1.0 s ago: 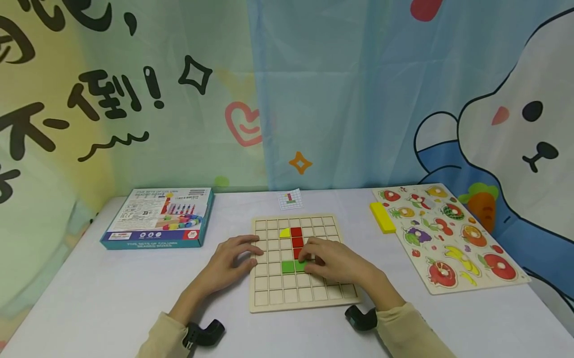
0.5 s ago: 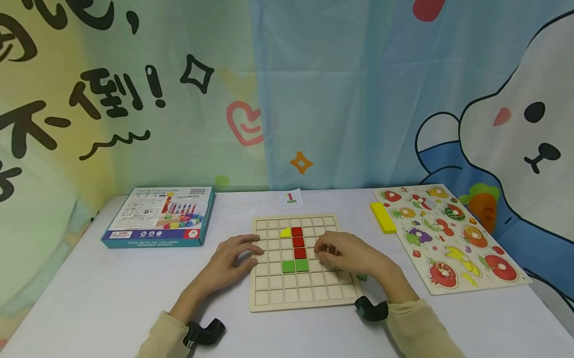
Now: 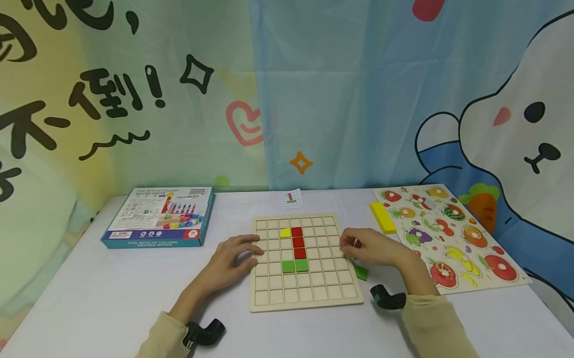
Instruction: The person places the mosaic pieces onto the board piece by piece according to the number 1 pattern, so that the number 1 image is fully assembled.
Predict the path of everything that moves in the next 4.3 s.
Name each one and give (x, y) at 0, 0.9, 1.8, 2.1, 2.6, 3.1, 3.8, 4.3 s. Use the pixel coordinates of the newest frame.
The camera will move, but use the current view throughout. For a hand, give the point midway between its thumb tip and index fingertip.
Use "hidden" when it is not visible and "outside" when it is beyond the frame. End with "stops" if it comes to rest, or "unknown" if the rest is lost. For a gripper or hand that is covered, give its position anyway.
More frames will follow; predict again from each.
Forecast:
green square mosaic tile: (361, 271) (360, 261) (360, 255) (357, 249) (347, 245) (332, 249) (321, 257) (315, 263)
right hand: (347, 248) (365, 253) (362, 255) (360, 250) (350, 245) (335, 249) (325, 256) (319, 262)

